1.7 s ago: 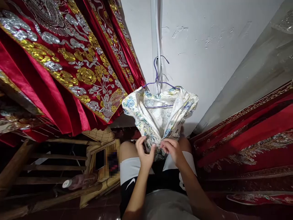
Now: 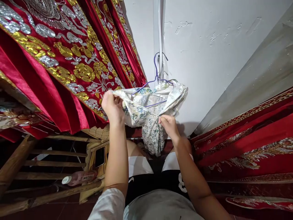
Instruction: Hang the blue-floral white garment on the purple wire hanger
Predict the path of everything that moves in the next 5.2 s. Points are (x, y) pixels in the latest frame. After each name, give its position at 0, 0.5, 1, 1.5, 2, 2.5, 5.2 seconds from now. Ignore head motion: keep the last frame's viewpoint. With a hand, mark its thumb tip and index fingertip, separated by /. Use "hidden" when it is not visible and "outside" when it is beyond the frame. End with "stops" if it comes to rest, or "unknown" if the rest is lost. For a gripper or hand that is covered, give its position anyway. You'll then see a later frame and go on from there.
blue-floral white garment: (153, 116) (166, 120) (166, 137) (161, 142) (156, 130) (159, 127) (146, 143)
left hand: (110, 91)/(115, 96) (143, 127)/(143, 128) (163, 133)/(165, 135) (158, 130)/(160, 140) (138, 126)/(135, 125) (138, 102)/(144, 101) unknown
right hand: (159, 119)/(159, 125) (171, 131)/(173, 141) (170, 125)/(162, 130) (163, 128)/(164, 129) (177, 108)/(176, 109) (175, 111)/(176, 114) (159, 189)/(137, 156)

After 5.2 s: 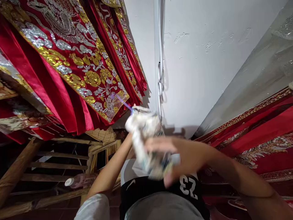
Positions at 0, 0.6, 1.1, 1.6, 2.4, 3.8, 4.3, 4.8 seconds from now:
blue-floral white garment: (149, 142) (121, 158) (153, 112) (157, 122) (158, 122) (160, 118) (160, 120) (163, 124)
purple wire hanger: hidden hidden (174, 82) (160, 94) stops
right hand: (161, 184)/(140, 154) (169, 131)/(166, 109) (186, 100)/(190, 84) (167, 135)/(165, 123) (167, 138)/(166, 145) (162, 111)/(164, 118) (172, 130)/(174, 138) (166, 137)/(169, 145)

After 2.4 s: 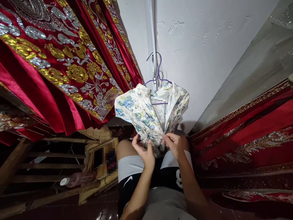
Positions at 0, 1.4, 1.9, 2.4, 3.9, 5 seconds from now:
blue-floral white garment: (153, 119) (155, 115) (155, 117) (159, 121) (158, 129) (159, 119)
left hand: (149, 139)/(141, 135) (139, 87)/(141, 89) unknown
right hand: (162, 135)/(162, 142) (157, 107)/(159, 115) (168, 127)/(170, 135) (162, 134)/(164, 142) (167, 101)/(166, 96) (192, 97)/(193, 91)

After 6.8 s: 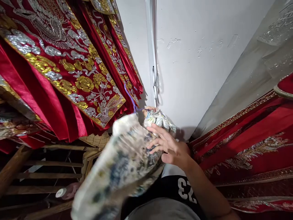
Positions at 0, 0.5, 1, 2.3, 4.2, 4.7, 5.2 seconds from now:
blue-floral white garment: (128, 156) (149, 128) (150, 124) (157, 122) (156, 132) (156, 136) (164, 147)
right hand: (162, 158)/(154, 124) (175, 140)/(168, 141) (156, 143)/(158, 144) (156, 127)/(157, 131) (161, 143)/(165, 148) unknown

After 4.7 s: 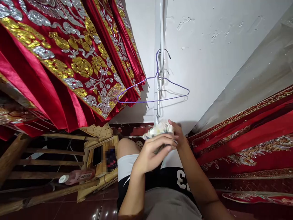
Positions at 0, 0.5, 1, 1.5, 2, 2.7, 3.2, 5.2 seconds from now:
blue-floral white garment: (160, 130) (167, 140) (159, 128) (164, 124) (177, 127) (169, 130) (158, 127) (164, 107)
purple wire hanger: (157, 89) (157, 89) (157, 89) (157, 89) (157, 89) (157, 89) (157, 89) (137, 85)
left hand: (169, 144)/(174, 146) (156, 138)/(147, 144) (141, 130)/(136, 134) (138, 117)/(136, 116) (149, 123)/(149, 123) (150, 141)/(146, 140) (133, 100)/(135, 100) (135, 94)/(135, 99)

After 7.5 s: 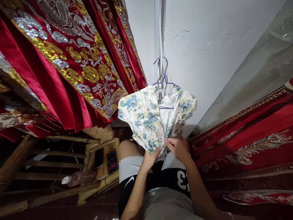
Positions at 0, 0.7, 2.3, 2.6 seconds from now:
blue-floral white garment: (157, 120) (161, 116) (161, 117) (162, 123)
left hand: (162, 147)/(158, 141) (163, 146)/(164, 142) unknown
right hand: (164, 141)/(166, 148) (162, 140)/(163, 148) (165, 131)/(165, 139) (164, 138)/(167, 146)

